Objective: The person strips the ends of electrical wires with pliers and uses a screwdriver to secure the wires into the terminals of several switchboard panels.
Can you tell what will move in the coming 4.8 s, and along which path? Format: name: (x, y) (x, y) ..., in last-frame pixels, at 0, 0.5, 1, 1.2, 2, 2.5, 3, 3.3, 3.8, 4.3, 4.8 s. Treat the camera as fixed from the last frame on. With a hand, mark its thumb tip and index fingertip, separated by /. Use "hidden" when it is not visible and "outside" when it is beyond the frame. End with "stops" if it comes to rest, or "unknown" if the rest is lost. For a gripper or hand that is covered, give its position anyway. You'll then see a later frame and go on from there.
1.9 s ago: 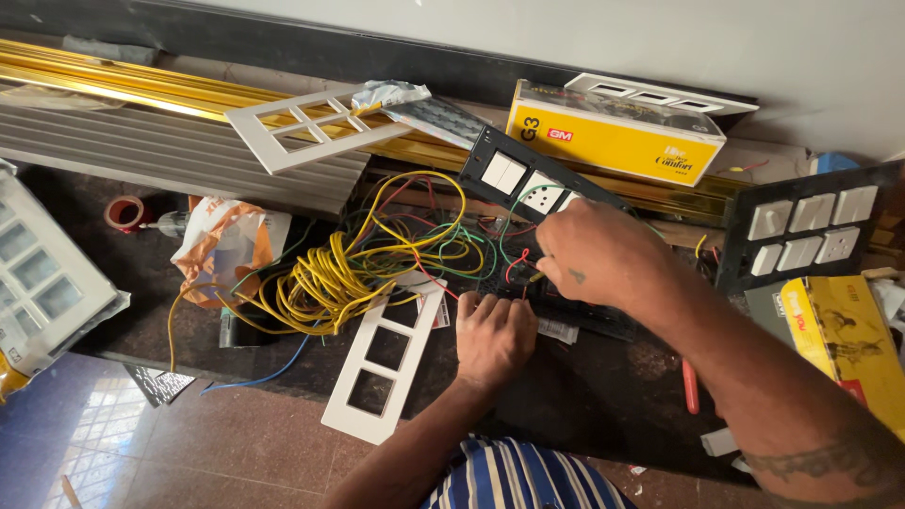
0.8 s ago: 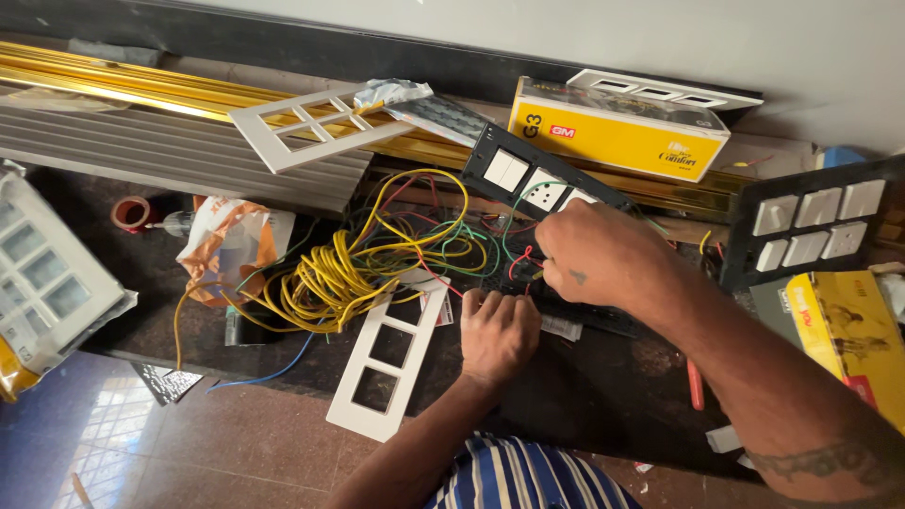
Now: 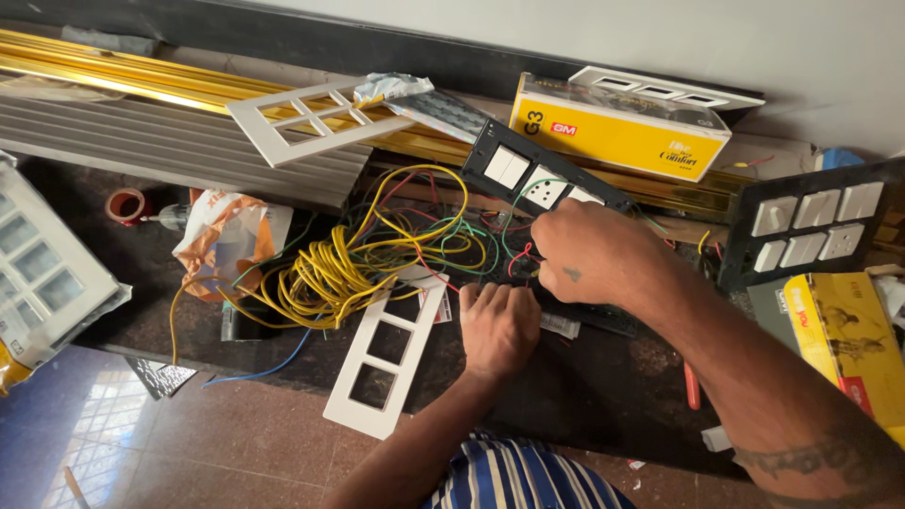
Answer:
yellow-handled screwdriver: (539, 273) (550, 258) (541, 265) (548, 262) (543, 272) (530, 274) (522, 277) hidden hidden hidden hidden
left hand: (529, 291)/(521, 309) (529, 288)/(520, 297) (534, 285)/(527, 261) (534, 285)/(526, 265) (535, 292)/(527, 270) (523, 283)/(522, 272) (523, 287)/(522, 276) (531, 287)/(525, 278) (529, 284)/(520, 275) stops
right hand: (559, 269)/(568, 260) (576, 252)/(564, 252) (545, 262)/(564, 253) (571, 252)/(567, 243) (562, 265)/(556, 252) (541, 267)/(560, 253) (544, 266)/(539, 253) (543, 273)/(546, 264) (521, 252)/(527, 251) (540, 272)/(545, 266) (547, 272)/(557, 273)

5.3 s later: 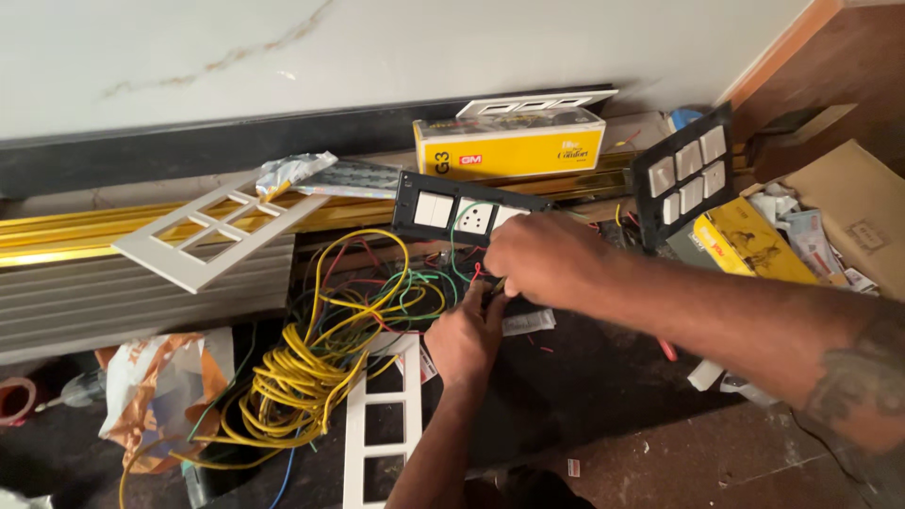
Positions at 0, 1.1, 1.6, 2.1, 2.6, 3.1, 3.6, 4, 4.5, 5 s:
yellow-handled screwdriver: (501, 286) (512, 305) (523, 297) (511, 302) (528, 293) (544, 283) (560, 273) (613, 317) (653, 292) (653, 292)
long red wire: hidden hidden hidden hidden hidden hidden hidden hidden (462, 302) (417, 333)
left hand: (503, 296)/(488, 292) (509, 297)/(489, 294) (509, 297)/(489, 293) (510, 298)/(491, 294) (509, 298)/(489, 296) (506, 296)/(487, 288) (509, 296)/(487, 293) (506, 303)/(487, 283) (478, 324)/(478, 305) (401, 308)/(403, 302)
right hand: (512, 291)/(519, 278) (524, 306)/(532, 293) (531, 307)/(545, 289) (520, 279)/(527, 271) (523, 283)/(527, 278) (522, 287)/(525, 280) (544, 286)/(564, 266) (574, 339)/(572, 316) (497, 325)/(488, 291) (444, 337)/(460, 334)

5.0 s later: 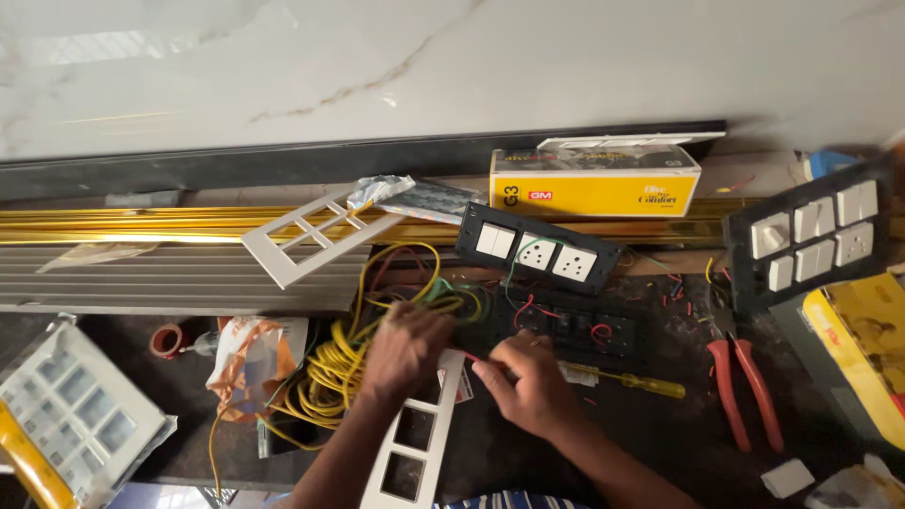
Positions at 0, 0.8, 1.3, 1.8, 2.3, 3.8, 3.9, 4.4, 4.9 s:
red-handled pliers: (733, 353) (733, 353) (733, 353) (733, 353) (740, 358) (591, 396) (591, 392) stops
black switchboard panel with exposed terminals: (575, 328) (575, 328) (592, 320) (547, 311) stops
long red wire: (468, 355) (507, 325) (510, 321) (480, 348) (565, 359) (559, 365) stops
left hand: (445, 334)/(447, 329) (475, 371)/(491, 349) (482, 329)/(499, 353) (578, 324)/(578, 333) (570, 321)/(569, 321) (574, 317)/(570, 315) (577, 321)/(572, 318) (579, 325)/(577, 320) (577, 329)/(575, 323)
right hand: (479, 369)/(496, 370) (551, 336)/(547, 344) (632, 338)/(663, 304) (576, 340)/(604, 305) (711, 383)/(771, 374) (597, 457)/(569, 405) (595, 450)/(570, 398) (583, 431)/(566, 402) (584, 423)/(572, 392)

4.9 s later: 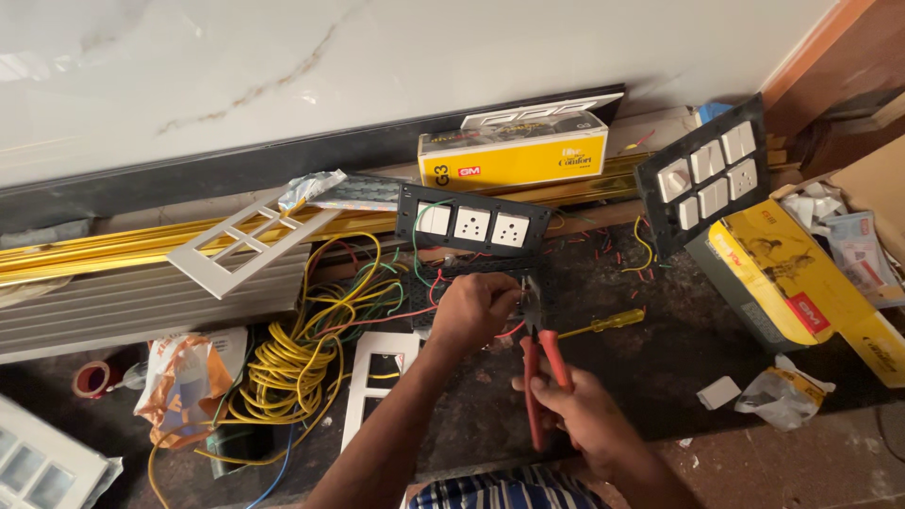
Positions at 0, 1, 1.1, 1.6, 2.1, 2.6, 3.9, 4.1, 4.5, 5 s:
red-handled pliers: (539, 346) (535, 348) (535, 348) (535, 349) (538, 343) (525, 333) (518, 329) (517, 328) (521, 326) (504, 389)
long red wire: (508, 332) (507, 338) (507, 338) (505, 341) (502, 341) (495, 337) (491, 335) (490, 336) (488, 330) (476, 345)
left hand: (518, 294)/(516, 290) (509, 298)/(516, 289) (512, 296)/(516, 289) (514, 297)/(515, 289) (506, 287)/(511, 284) (487, 284)/(489, 283) (478, 307)/(462, 318) (478, 306)/(463, 318) (465, 290)/(444, 305) (452, 285)/(462, 283)
right hand: (536, 381)/(524, 356) (539, 357)/(516, 365) (535, 357)/(513, 365) (532, 359)/(515, 372) (534, 352)/(517, 366) (514, 354)/(509, 367) (513, 350)/(520, 363) (509, 348)/(511, 353) (510, 338)/(505, 354) (509, 427)/(508, 357)

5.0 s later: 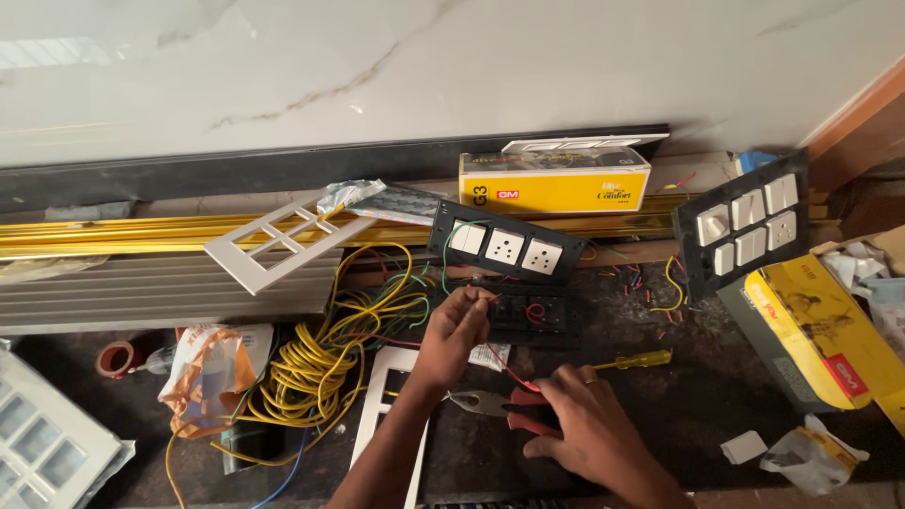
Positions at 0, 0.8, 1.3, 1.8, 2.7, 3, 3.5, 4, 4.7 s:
yellow-handled screwdriver: (626, 362) (576, 347) (546, 339) (550, 337) (545, 303) (558, 313) (549, 298) (525, 300) (566, 304)
left hand: (482, 303)/(493, 301) (497, 317)/(500, 319) (498, 321)/(500, 321) (496, 314)/(500, 311) (496, 307)/(499, 305) (497, 303)/(500, 302) (498, 303)/(499, 302) (483, 301)/(476, 308) (482, 308)/(476, 315)
right hand: (529, 453)/(533, 380) (521, 334)/(531, 307) (519, 317)/(514, 330) (522, 314)/(527, 324) (516, 305)/(514, 301) (521, 308)/(514, 303) (515, 302)/(512, 307) (503, 308)/(506, 301) (557, 316)/(573, 300)

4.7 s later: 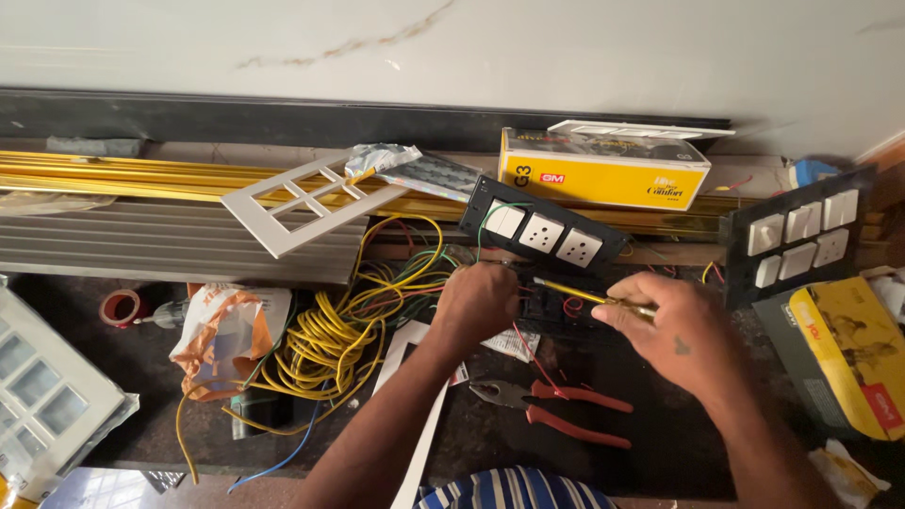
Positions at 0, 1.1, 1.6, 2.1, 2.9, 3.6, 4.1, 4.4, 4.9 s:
yellow-handled screwdriver: (608, 301) (538, 290) hidden hidden (532, 287) stops
right hand: (596, 312)/(611, 296) (544, 277)/(564, 265) (544, 285)/(548, 277) (546, 278)/(547, 267) (562, 276)/(559, 276) (538, 279)/(559, 259) (535, 285)/(549, 262) stops

